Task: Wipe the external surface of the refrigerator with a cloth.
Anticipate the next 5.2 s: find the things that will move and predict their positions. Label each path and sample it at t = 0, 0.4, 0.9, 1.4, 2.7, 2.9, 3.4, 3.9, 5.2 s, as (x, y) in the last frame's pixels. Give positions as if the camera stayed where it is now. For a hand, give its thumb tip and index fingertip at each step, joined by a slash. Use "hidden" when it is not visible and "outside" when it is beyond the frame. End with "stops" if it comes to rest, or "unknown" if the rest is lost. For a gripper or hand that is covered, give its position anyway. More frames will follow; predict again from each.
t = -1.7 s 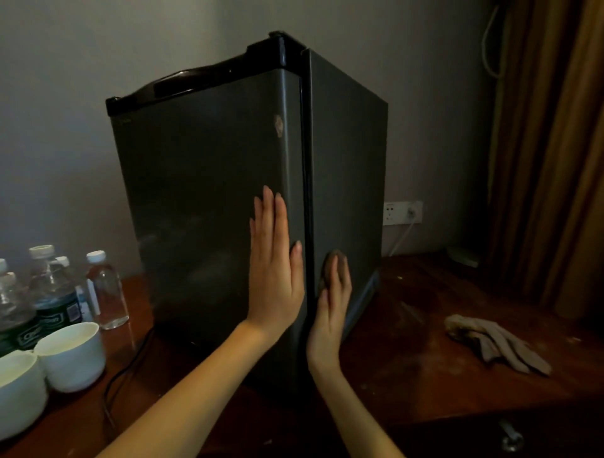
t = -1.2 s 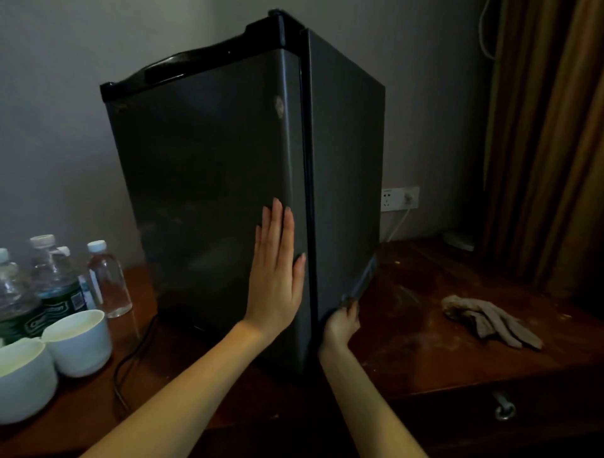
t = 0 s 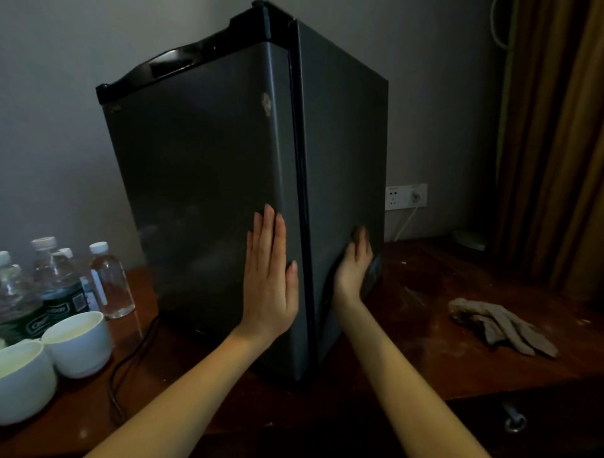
small brown cloth: (358, 238) (368, 265) (384, 247) (350, 275) (304, 97) (310, 162) (319, 303) (320, 339) (313, 314)
left hand: (293, 256)/(275, 212) (293, 257)/(274, 213) (291, 256)/(274, 215) (290, 260)/(274, 217) (278, 265)/(263, 211) (271, 268)/(251, 217) (291, 341)/(283, 292) (292, 386)/(275, 335) (273, 317)/(254, 265)
right hand: (354, 243)/(364, 229) (362, 269)/(370, 259) (380, 248)/(383, 241) (344, 287)/(357, 267) (303, 117)/(313, 63) (305, 180)/(313, 143) (318, 321)/(320, 303) (319, 353)/(318, 343) (323, 334)/(311, 305)

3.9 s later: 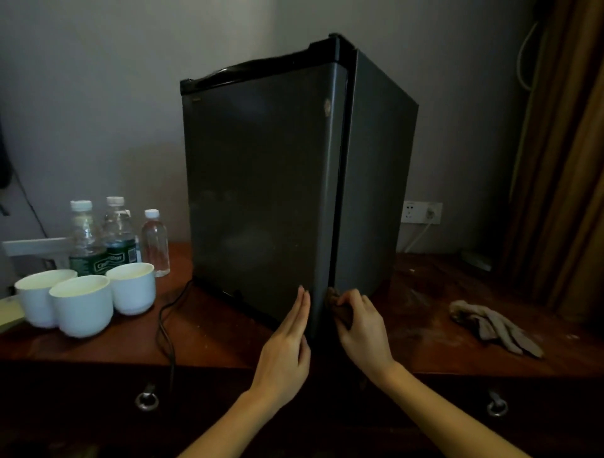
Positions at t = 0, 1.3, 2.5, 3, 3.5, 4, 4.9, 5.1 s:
small brown cloth: (337, 304) (334, 283) (285, 302) (319, 52) (377, 69) (311, 75) (331, 247) (333, 169)
left hand: (310, 336)/(305, 288) (301, 279)/(295, 231) (236, 285)/(227, 238) (263, 247)/(253, 194) (308, 88)/(309, 28) (308, 84)/(307, 44) (309, 227)/(310, 189) (296, 256)/(300, 224)
right hand: (335, 317)/(336, 306) (340, 300)/(334, 275) (282, 331)/(253, 313) (317, 72)/(312, 37) (382, 61)/(376, 56) (313, 100)/(314, 62) (320, 244)/(345, 214) (324, 178)/(351, 149)

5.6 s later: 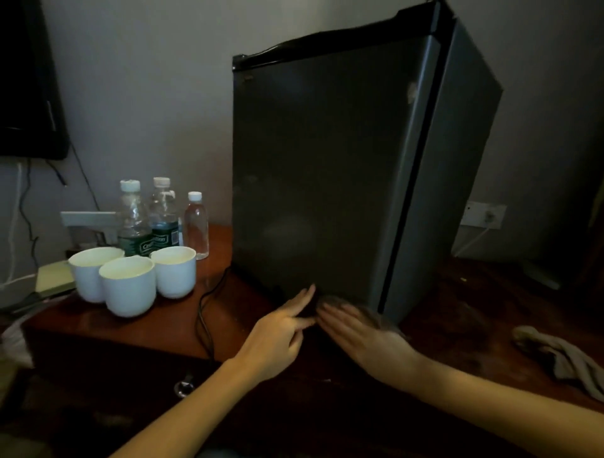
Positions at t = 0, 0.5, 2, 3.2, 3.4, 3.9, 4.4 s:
small brown cloth: (351, 310) (276, 273) (300, 262) (392, 324) (384, 327) (406, 164) (380, 309)
left hand: (304, 326)/(324, 307) (233, 298)/(228, 276) (255, 283)/(251, 260) (312, 292)/(294, 255) (324, 294)/(306, 255) (354, 244)/(340, 194) (365, 233)/(364, 176)
right hand: (347, 346)/(324, 324) (259, 295)/(240, 278) (287, 265)/(262, 247) (414, 346)/(384, 326) (407, 349)/(380, 324) (419, 145)/(441, 105) (379, 307)/(401, 271)

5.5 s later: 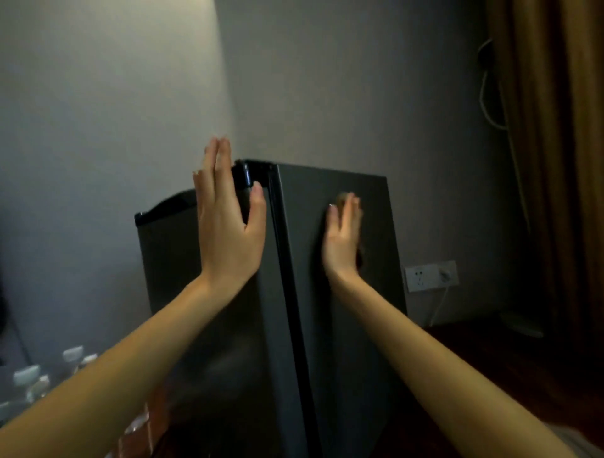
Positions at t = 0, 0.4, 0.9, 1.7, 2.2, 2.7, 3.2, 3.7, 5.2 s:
small brown cloth: (345, 212) (332, 182) (384, 218) (289, 185) (298, 178) (259, 233) (288, 244) (397, 256) (345, 279)
left hand: (254, 179)/(224, 141) (258, 176)/(245, 134) (257, 176)/(245, 139) (237, 178)/(241, 144) (223, 202)/(234, 151) (233, 244)/(225, 191) (268, 251)/(235, 209) (267, 256)/(235, 216) (268, 294)/(244, 256)
right hand: (334, 207)/(353, 194) (332, 171)/(331, 151) (387, 209)/(391, 206) (277, 201)/(281, 171) (298, 168)/(298, 154) (246, 262)/(251, 214) (286, 268)/(282, 230) (399, 248)/(400, 241) (347, 286)/(354, 256)

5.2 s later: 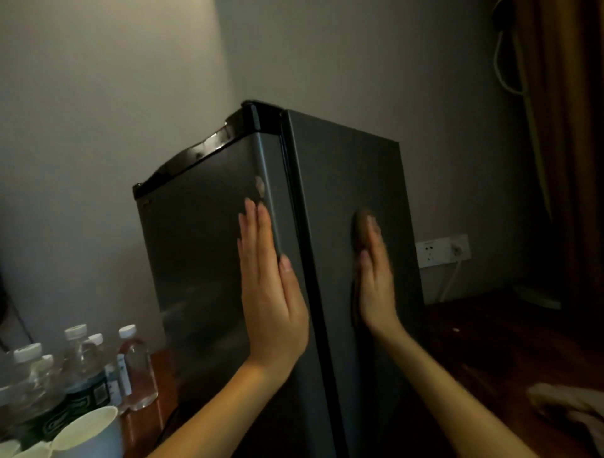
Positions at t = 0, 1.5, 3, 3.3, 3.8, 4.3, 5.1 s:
small brown cloth: (361, 244) (261, 219) (219, 130) (219, 118) (280, 115) (408, 121) (229, 154)
left hand: (282, 254)/(256, 211) (214, 287)/(172, 237) (157, 193)/(170, 159) (164, 203)/(175, 163) (207, 167)/(221, 153) (321, 166)/(326, 135) (209, 160)/(218, 163)
right hand: (364, 250)/(371, 218) (247, 267)/(220, 238) (201, 131)/(230, 139) (210, 115)/(231, 116) (274, 111)/(289, 114) (412, 106)/(417, 121) (226, 148)/(234, 159)

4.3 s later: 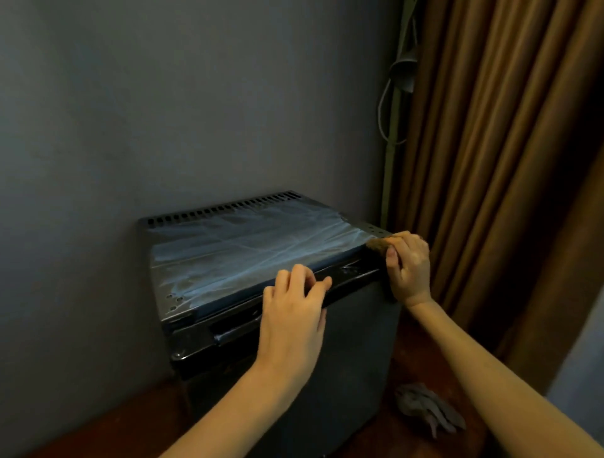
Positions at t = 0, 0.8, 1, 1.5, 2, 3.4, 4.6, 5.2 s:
small brown cloth: (380, 246) (194, 324) (332, 263) (212, 320) (253, 325) (339, 265) (228, 320) (200, 318)
left hand: (323, 321)/(328, 283) (187, 376)/(180, 350) (187, 376)/(181, 349) (172, 367)/(181, 352) (151, 334)/(176, 347) (210, 310)/(222, 326) (100, 322)/(153, 313) (39, 378)/(103, 362)
right hand: (392, 242)/(384, 242) (194, 322)/(200, 325) (339, 257)/(338, 262) (210, 326)/(205, 319) (232, 326)/(219, 329) (342, 254)/(342, 265) (165, 341)/(164, 336) (143, 386)/(159, 375)

